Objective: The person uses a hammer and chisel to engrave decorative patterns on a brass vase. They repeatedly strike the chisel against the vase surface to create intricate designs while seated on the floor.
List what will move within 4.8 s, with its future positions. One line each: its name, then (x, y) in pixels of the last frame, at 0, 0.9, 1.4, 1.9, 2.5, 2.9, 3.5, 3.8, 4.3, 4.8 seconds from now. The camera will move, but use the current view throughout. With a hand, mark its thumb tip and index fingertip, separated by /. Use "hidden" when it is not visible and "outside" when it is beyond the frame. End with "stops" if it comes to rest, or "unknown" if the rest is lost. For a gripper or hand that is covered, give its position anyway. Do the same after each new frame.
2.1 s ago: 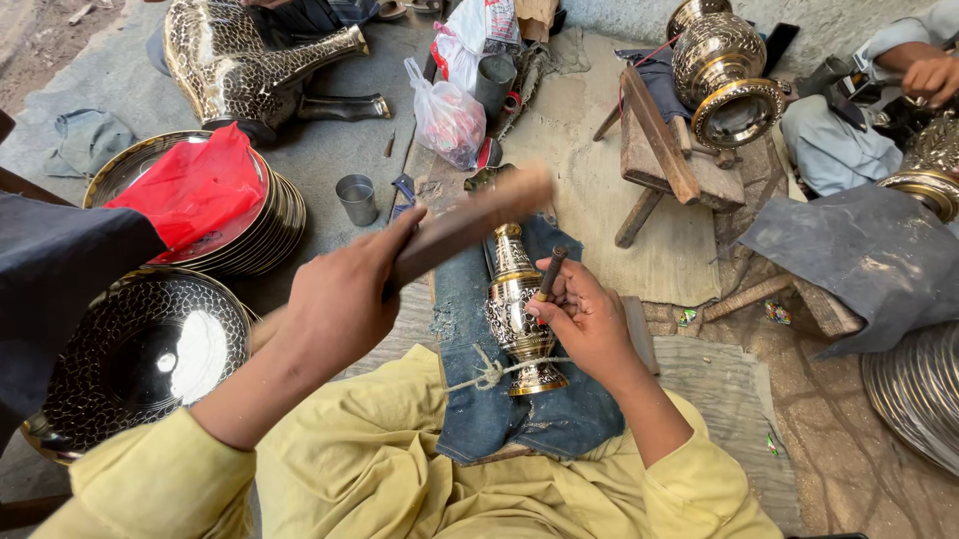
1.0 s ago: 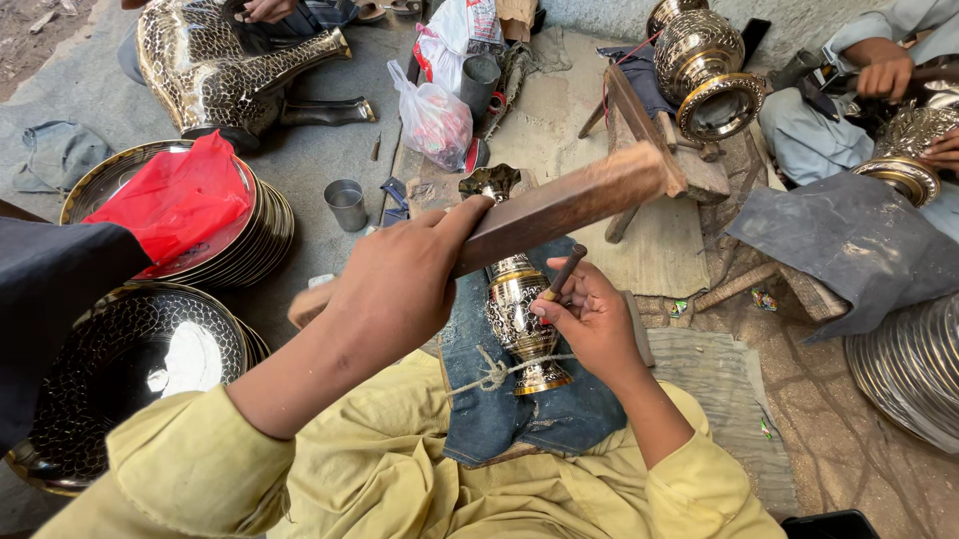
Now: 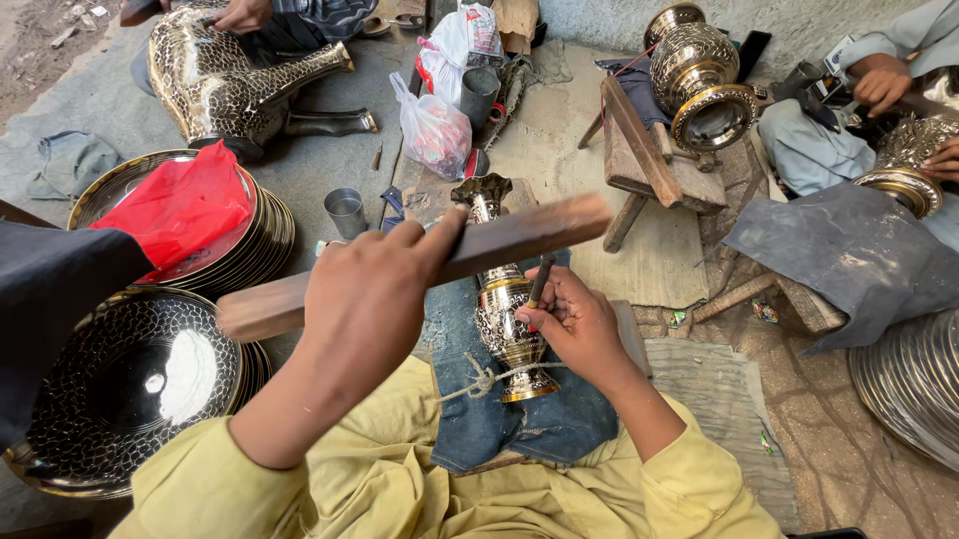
wooden mallet stick: (417, 266) (394, 291) (375, 324) (467, 312) (394, 314) (371, 357) (401, 307) (420, 282) (413, 276) (401, 269)
small metal chisel with red tip: (536, 290) (535, 290) (530, 295) (538, 284) (507, 293) (507, 293) (515, 291) stops
left hand: (421, 271)/(454, 208) (398, 297)/(429, 233) (374, 331)/(414, 249) (440, 362)/(448, 299) (384, 338)/(393, 279) (363, 383)/(360, 323) (382, 333)/(393, 259) (406, 312)/(402, 254) (412, 305)/(397, 264) (417, 308)/(400, 281)
right hand: (522, 313)/(528, 277) (520, 317)/(522, 282) (520, 319)/(518, 288) (522, 311)/(527, 271) (512, 319)/(502, 283) (514, 315)/(497, 292) (515, 316)/(504, 287) (512, 320)/(495, 286) (519, 317)/(505, 276) (517, 315)/(501, 275)

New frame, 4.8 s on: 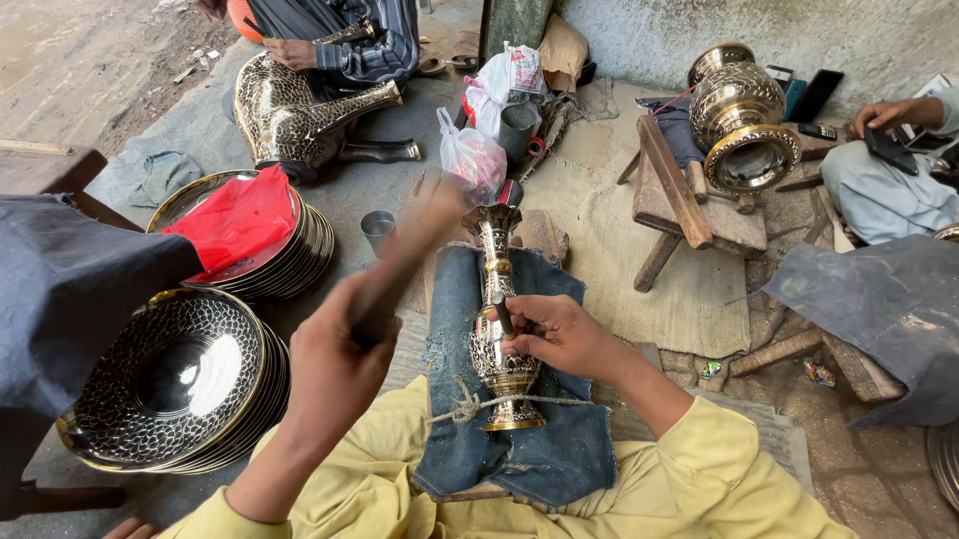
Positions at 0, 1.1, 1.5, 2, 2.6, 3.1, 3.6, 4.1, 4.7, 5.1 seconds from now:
wooden mallet stick: (384, 287) (395, 320) (389, 344) (425, 292) (447, 246) (447, 247) (433, 272) (438, 286) (445, 259) (437, 245)
small metal chisel with red tip: (506, 323) (504, 325) (531, 302) (526, 303) (528, 302) (529, 301) (528, 304) (539, 299) (526, 292) (526, 297)
left hand: (396, 327)/(381, 299) (372, 343)/(381, 292) (377, 373)/(382, 319) (394, 334)/(406, 281) (414, 276)/(443, 222) (409, 277)/(443, 228) (416, 276)/(445, 221) (408, 311)/(435, 257) (414, 287)/(440, 234) (427, 243)/(454, 217)
right hand: (508, 345)/(493, 303) (511, 345)/(498, 300) (515, 328)/(518, 307) (514, 333)/(514, 292) (515, 328)/(518, 292) (515, 328)/(516, 291) (516, 326)/(516, 290) (524, 311)/(532, 284) (507, 318)/(519, 271) (509, 318)/(518, 279)

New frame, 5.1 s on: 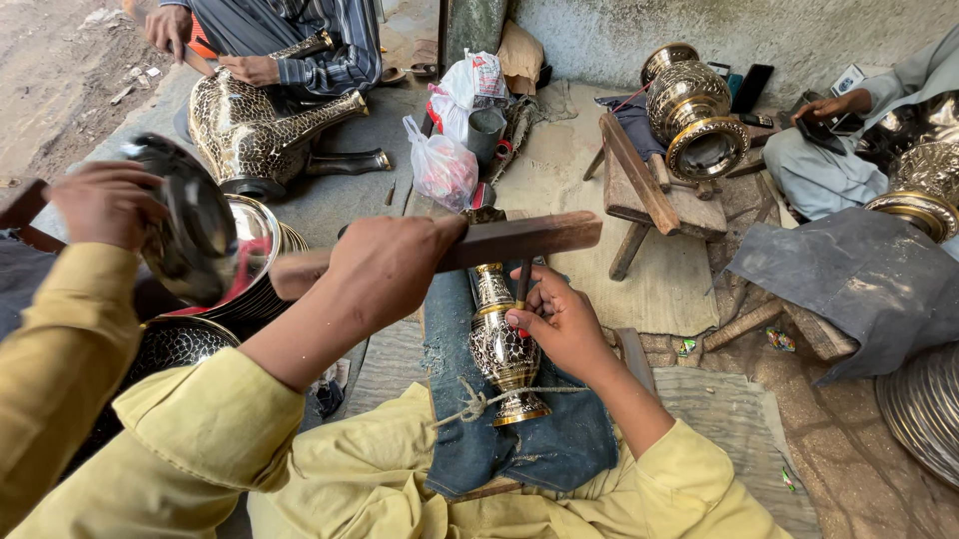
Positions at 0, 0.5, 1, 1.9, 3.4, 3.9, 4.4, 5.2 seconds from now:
wooden mallet stick: (437, 252) (447, 245) (442, 242) (461, 188) (400, 299) (460, 227) (461, 218) (408, 285)
small metal chisel with red tip: (521, 293) (530, 289) (528, 288) (524, 290) (509, 309) (522, 307) stops
left hand: (428, 250)/(452, 223) (441, 238)/(474, 198) (427, 249)/(468, 200) (430, 245)/(443, 190) (374, 314)/(397, 261) (424, 270)/(445, 224) (421, 261)/(439, 203) (400, 286)/(422, 243)

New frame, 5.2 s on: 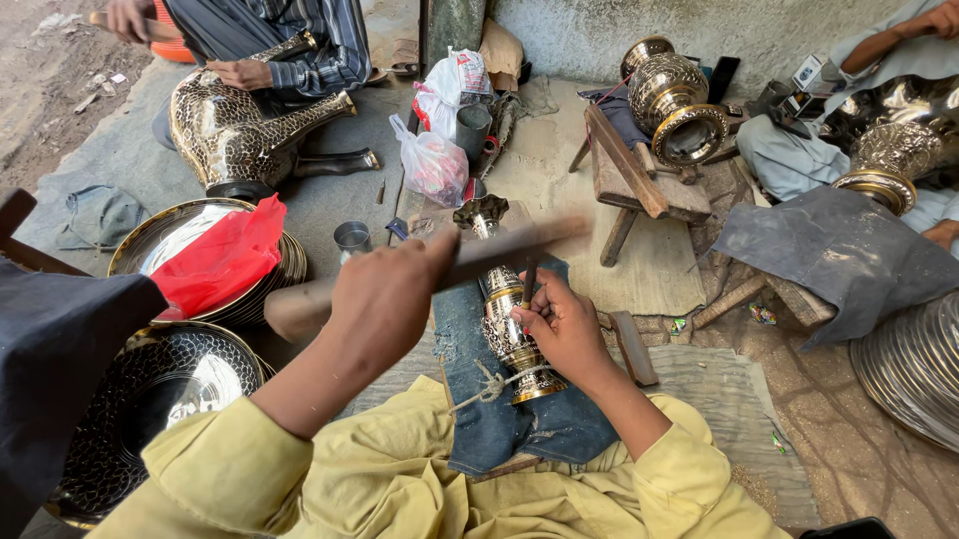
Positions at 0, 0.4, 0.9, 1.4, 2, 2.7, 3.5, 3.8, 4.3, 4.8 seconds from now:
wooden mallet stick: (427, 269) (436, 251) (376, 308) (380, 309) (373, 257) (396, 270) (385, 305) (381, 287) (374, 263) (386, 288)
small metal chisel with red tip: (527, 293) (527, 291) (532, 288) (494, 289) (497, 287) stops
left hand: (420, 270)/(439, 229) (408, 282)/(437, 231) (366, 323)/(391, 266) (368, 336)/(371, 281) (395, 292)/(376, 249) (398, 302)/(389, 249) (380, 319)/(383, 265) (395, 314)/(380, 270) (393, 324)/(383, 267) (376, 317)/(380, 253)
right hand: (515, 312)/(524, 276) (515, 312)/(520, 277) (515, 309)/(522, 275) (496, 313)/(487, 266) (496, 311)/(488, 271) (498, 312)/(491, 270) (498, 307)/(487, 275) (502, 310)/(484, 277) (500, 310)/(482, 276) (499, 309)/(488, 267)

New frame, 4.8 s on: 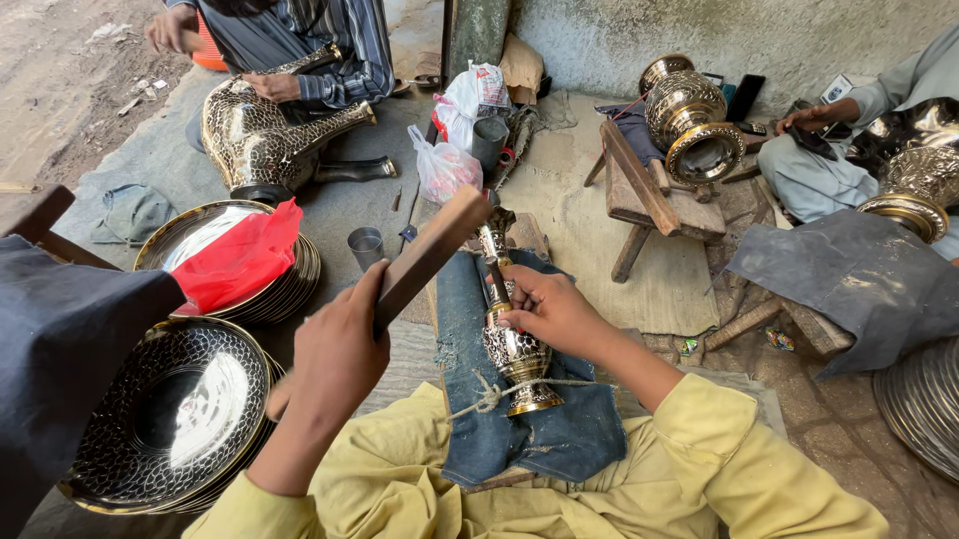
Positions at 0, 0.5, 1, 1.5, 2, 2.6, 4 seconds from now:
wooden mallet stick: (387, 296) (406, 275) (406, 270) (401, 305) (396, 299) (398, 278) (429, 266)
left hand: (376, 325)/(382, 261) (409, 307)/(406, 243) (396, 323)/(404, 258) (392, 337)/(392, 267) (382, 341)/(392, 275) (399, 327)/(407, 266) (411, 304)/(429, 215)

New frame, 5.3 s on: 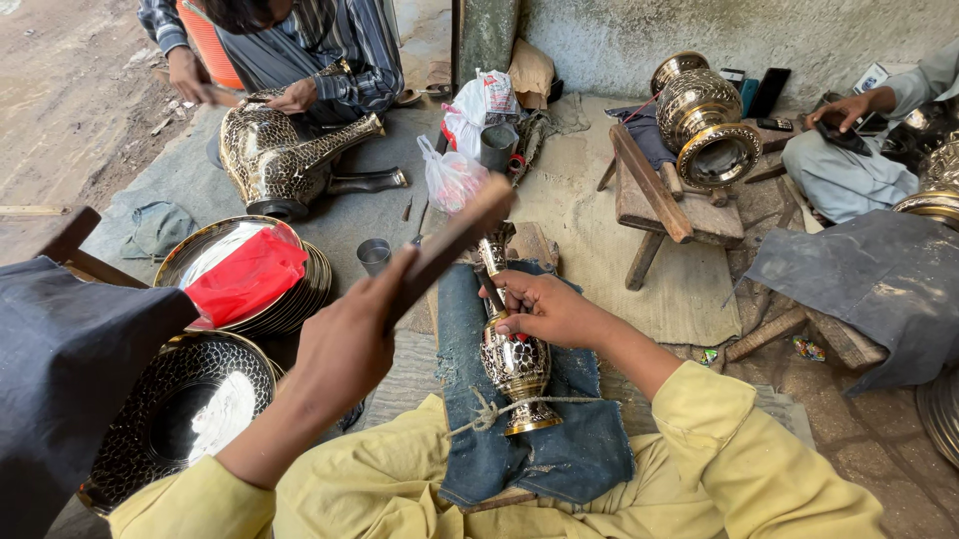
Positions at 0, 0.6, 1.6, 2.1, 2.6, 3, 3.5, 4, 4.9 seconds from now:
wooden mallet stick: (408, 287) (400, 268) outside (403, 523) (381, 499) (374, 360) (393, 320) (382, 350) (391, 372)
small metal chisel with red tip: (493, 295) (499, 297) (764, 468) (705, 444) (545, 327) (535, 316) (551, 329) (531, 330) (546, 289)
left hand: (395, 326)/(402, 242) (403, 339)/(391, 246) outside (495, 520)/(474, 516) (403, 505)/(377, 458) (360, 372)/(395, 308) (412, 318)/(439, 261) (364, 364)/(389, 300) (377, 408)/(386, 339)
right hand: (500, 332)/(482, 295) (505, 331)/(484, 296) (739, 472)/(750, 455) (686, 456)/(701, 423) (525, 352)/(537, 316) (522, 355)/(526, 317) (525, 346)/(542, 320) (527, 348)/(521, 313) (528, 317)/(534, 280)

